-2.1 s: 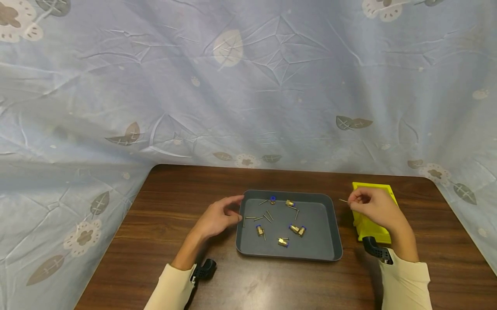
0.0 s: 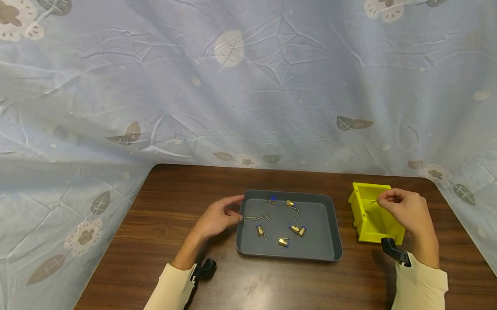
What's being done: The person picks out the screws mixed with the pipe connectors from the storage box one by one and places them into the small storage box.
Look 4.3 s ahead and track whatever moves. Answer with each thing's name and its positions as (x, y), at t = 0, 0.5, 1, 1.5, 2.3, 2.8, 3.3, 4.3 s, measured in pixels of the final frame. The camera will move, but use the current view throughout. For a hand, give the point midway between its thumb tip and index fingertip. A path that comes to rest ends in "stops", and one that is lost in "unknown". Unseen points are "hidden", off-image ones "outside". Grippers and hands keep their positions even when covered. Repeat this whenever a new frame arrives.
thin metal screw: (374, 201) hidden hidden hidden hidden hidden (373, 213) (373, 213)
right hand: (367, 197) (366, 197) (363, 196) (351, 193) (326, 196) (313, 199) (305, 201) (294, 202)

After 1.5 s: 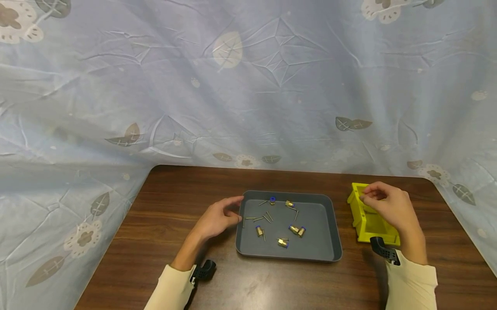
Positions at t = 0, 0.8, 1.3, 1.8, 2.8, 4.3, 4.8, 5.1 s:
right hand: (350, 193) (325, 196) (313, 200) (304, 202) (293, 203) (289, 211) stops

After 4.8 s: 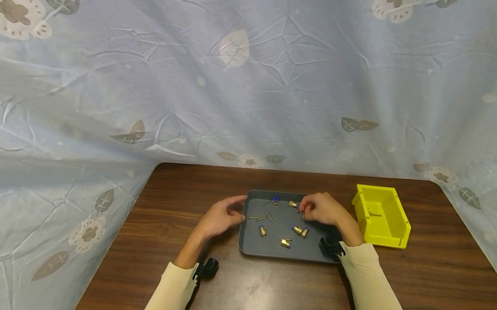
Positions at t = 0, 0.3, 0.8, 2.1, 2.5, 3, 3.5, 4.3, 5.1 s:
thin metal screw: (300, 216) (301, 218) (300, 218) (298, 215) (301, 213) (309, 209) (313, 208) (319, 206) (329, 203)
right hand: (293, 212) (293, 213) (293, 214) (294, 211) (297, 210) (305, 209) unknown

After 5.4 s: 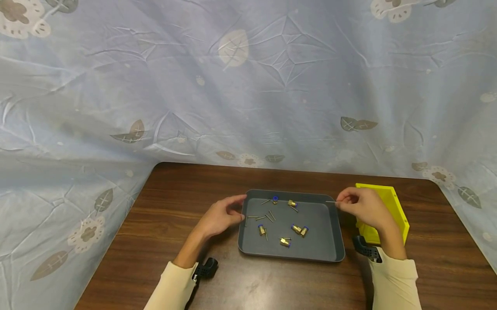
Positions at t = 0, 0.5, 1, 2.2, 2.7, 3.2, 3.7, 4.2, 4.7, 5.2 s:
thin metal screw: (332, 201) (337, 201) (345, 199) (361, 199) (367, 201) (373, 202) (376, 205) hidden hidden hidden
right hand: (326, 202) (331, 201) (339, 200) (353, 200) (359, 200) (365, 200) (368, 200) (368, 198) (366, 197) (355, 194)

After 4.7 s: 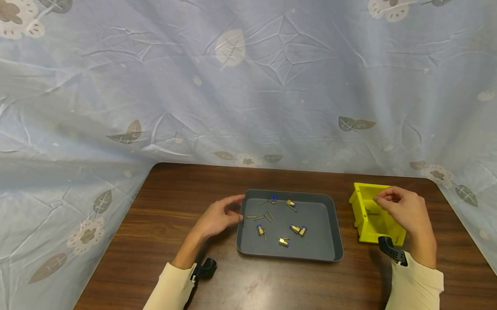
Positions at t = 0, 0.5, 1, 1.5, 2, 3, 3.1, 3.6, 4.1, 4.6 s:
right hand: (364, 196) (354, 193) (343, 193) (333, 194) (325, 196) (310, 197) (309, 197) (304, 197) (294, 196) (288, 199)

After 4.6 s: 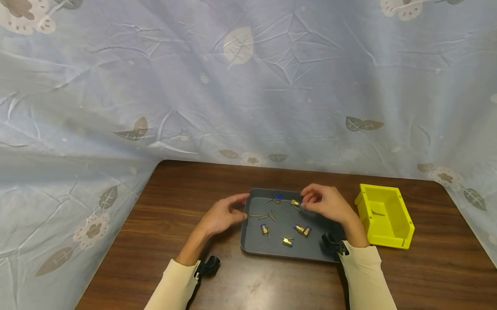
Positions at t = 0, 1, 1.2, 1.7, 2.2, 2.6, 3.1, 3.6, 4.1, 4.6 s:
right hand: (293, 199) (292, 206) stops

